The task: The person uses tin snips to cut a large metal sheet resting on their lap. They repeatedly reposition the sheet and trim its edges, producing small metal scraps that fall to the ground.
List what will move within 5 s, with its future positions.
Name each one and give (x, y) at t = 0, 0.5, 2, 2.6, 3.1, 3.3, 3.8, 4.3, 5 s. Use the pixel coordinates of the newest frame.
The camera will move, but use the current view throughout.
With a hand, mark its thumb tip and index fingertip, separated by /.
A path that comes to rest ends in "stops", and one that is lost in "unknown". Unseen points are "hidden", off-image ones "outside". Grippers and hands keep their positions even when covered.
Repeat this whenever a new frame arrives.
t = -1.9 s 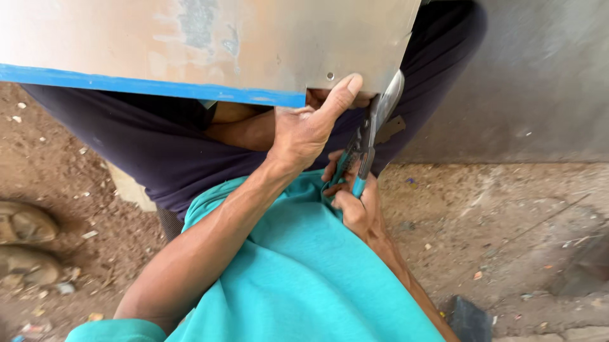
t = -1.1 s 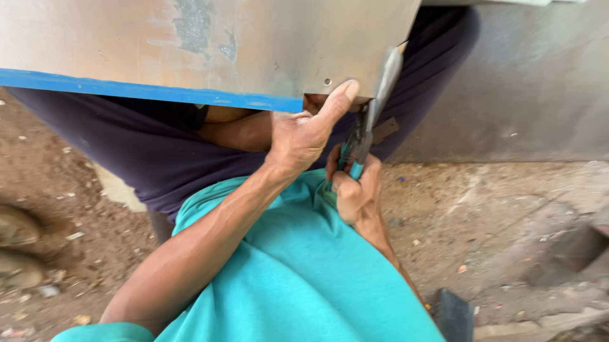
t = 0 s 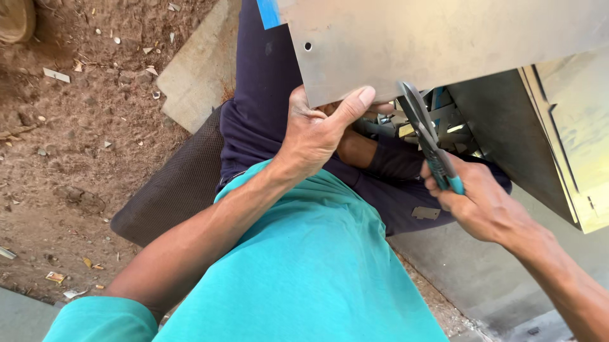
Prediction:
tin snips with teal handles: (430, 143) (404, 159) (377, 149) (363, 155) (366, 163) (382, 198) (365, 225) (354, 218) (337, 207)
metal sheet with blue edge strip: (419, 43) (416, 50) (401, 57) (419, 67) (401, 40) (397, 31) (448, 25) outside outside
left hand: (368, 96)/(378, 89) (373, 95)/(378, 91) (365, 94)/(366, 90) (343, 97)/(346, 77) (357, 118)/(371, 72) (405, 118)/(396, 93) (269, 80)/(291, 50) (438, 292)/(442, 280) (558, 105)/outside
right hand: (443, 195)/(433, 181) (399, 209)/(390, 186) (365, 209)/(359, 195) (370, 208)/(361, 191) (384, 211)/(382, 205) (387, 250)/(385, 243) (393, 255)/(404, 238) (376, 246)/(378, 223) (528, 246)/(519, 242)

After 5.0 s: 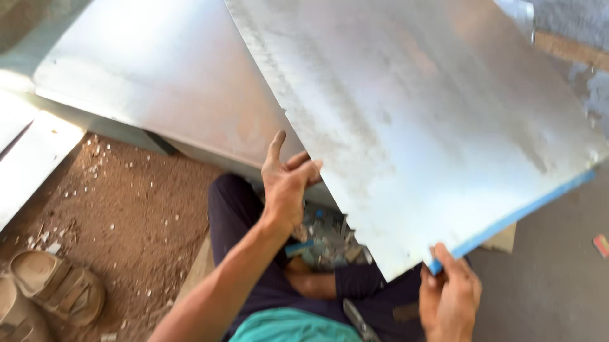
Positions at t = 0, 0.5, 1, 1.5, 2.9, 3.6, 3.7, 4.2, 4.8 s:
metal sheet with blue edge strip: (419, 123) (475, 9) hidden hidden hidden hidden hidden hidden hidden
large plain metal sheet: (162, 71) (162, 71) (162, 71) (391, 83) (323, 131) (326, 157) (329, 158) (339, 156) (262, 178)
left hand: (316, 161)/(287, 130) (323, 66)/(321, 43) (337, 98)/(341, 75) (345, 149)/(342, 113) (252, 186)/(251, 192) (271, 238)/(279, 252) (269, 233)/(275, 246) (324, 231)/(334, 235) (271, 202)/(280, 199)
right hand: (443, 244)/(440, 246) (445, 67)/(447, 71) (430, 146)/(449, 127) (429, 221)/(448, 202) (443, 283)/(441, 280) (456, 247)/(452, 249) (492, 250)/(485, 252) outside outside

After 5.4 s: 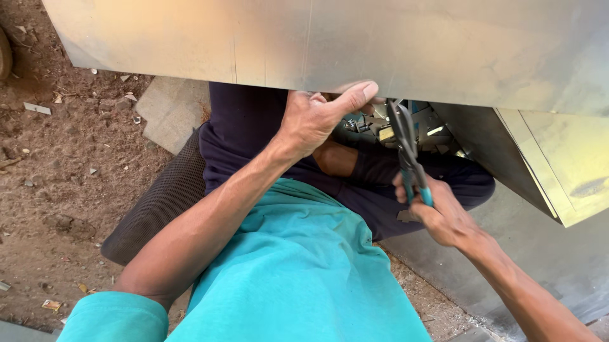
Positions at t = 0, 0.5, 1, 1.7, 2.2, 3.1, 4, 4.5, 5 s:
tin snips with teal handles: (408, 154) (419, 149) (415, 147) (385, 217) (389, 236) stops
large plain metal sheet: (324, 46) (335, 51) (316, 42) (313, 35) (294, 22) (459, 65) (465, 42) (468, 36) (463, 11)
small flat metal template: (406, 217) (406, 217) (406, 217) (406, 217) (405, 221) hidden (493, 172) (493, 174) (517, 185)
left hand: (367, 92)/(368, 81) (364, 91)/(366, 82) (427, 112)/(426, 105) (434, 167)/(433, 129) (189, 71)/(181, 80) (449, 185)/(433, 188) (430, 182)/(406, 198) (434, 185)/(411, 200) (427, 191)/(406, 202)
right hand: (416, 209)/(400, 183) (432, 190)/(428, 188) (368, 202)/(364, 191) (384, 252)/(393, 244) (420, 240)/(430, 233) (533, 245)/(533, 229) (529, 206)/(539, 206) (535, 217)/(542, 216) (568, 232)/(564, 223)

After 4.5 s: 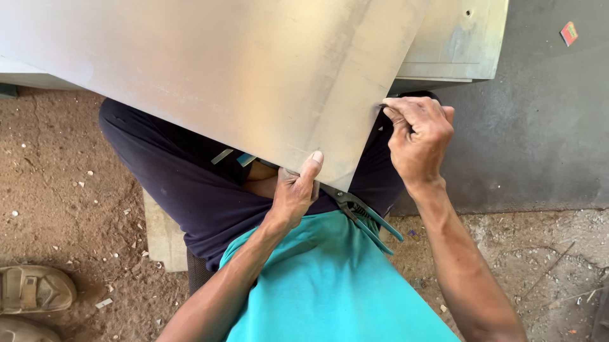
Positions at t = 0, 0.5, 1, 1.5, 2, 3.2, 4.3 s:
tin snips with teal handles: (358, 210) (358, 210) (367, 210) (429, 200) (424, 177) (307, 176) (268, 163)
large plain metal sheet: (238, 71) (221, 65) (257, 72) (323, 74) (352, 89) (260, 76) (230, 94)
small flat metal template: (382, 105) (388, 100) (381, 166) stops
left hand: (320, 156)/(320, 179) (326, 163)/(324, 182) (268, 135)/(271, 143) (416, 130)/(410, 133) (429, 134)/(425, 134) (232, 165)/(233, 160) (224, 166)/(230, 168)
right hand: (396, 113)/(395, 109) (396, 108)/(389, 106) (392, 234)/(397, 213) (416, 240)/(408, 228) (423, 218)/(407, 203) (334, 213)/(323, 199) (294, 191)/(292, 190)

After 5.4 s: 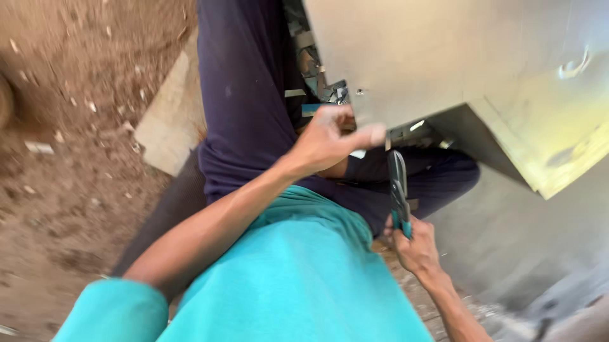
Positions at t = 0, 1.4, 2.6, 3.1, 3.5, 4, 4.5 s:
tin snips with teal handles: (400, 195) (424, 170) (443, 199) (399, 167) (417, 134) (415, 113) (390, 127)
large plain metal sheet: (428, 57) (435, 69) (452, 118) (403, 60) (406, 42) (395, 45) (399, 54)
left hand: (382, 142)/(379, 130) (409, 107)/(403, 105) (474, 173)/(469, 170) (368, 96)/(348, 70) (360, 100)/(353, 78) (356, 75)/(361, 72) (364, 76)/(364, 71)
right hand: (398, 231)/(390, 226) (405, 219)/(392, 200) (406, 216)/(397, 209) (397, 206)/(390, 200) (430, 178)/(415, 158) (435, 156)/(420, 142) (382, 176)/(369, 153)

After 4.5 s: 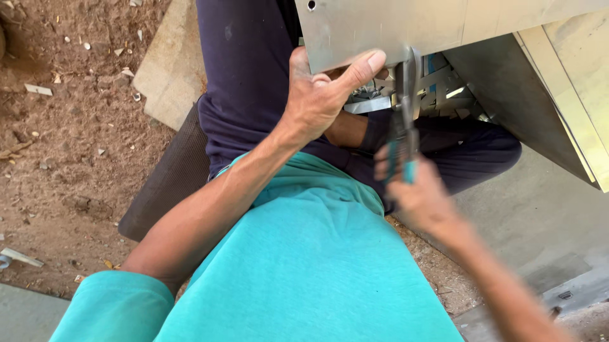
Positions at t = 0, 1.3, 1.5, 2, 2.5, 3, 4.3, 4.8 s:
tin snips with teal handles: (406, 119) (418, 107) (377, 124) (407, 113) (356, 110) (384, 209) (387, 230) (387, 230)
large plain metal sheet: (428, 27) (413, 25) (407, 21) (434, 16) outside outside outside outside
left hand: (376, 59)/(378, 49) (365, 56)/(364, 53) (368, 58)/(365, 60) (353, 54)/(358, 44) (322, 57)/(321, 46) (395, 78)/(382, 74) (376, 109)/(375, 96) (266, 131)/(300, 45)
right hand: (392, 180)/(378, 149) (423, 162)/(414, 150) (365, 190)/(354, 164) (393, 159)/(388, 147) (362, 164)/(351, 153) (380, 249)/(378, 241) (377, 149)/(386, 128) (364, 138)/(348, 143)

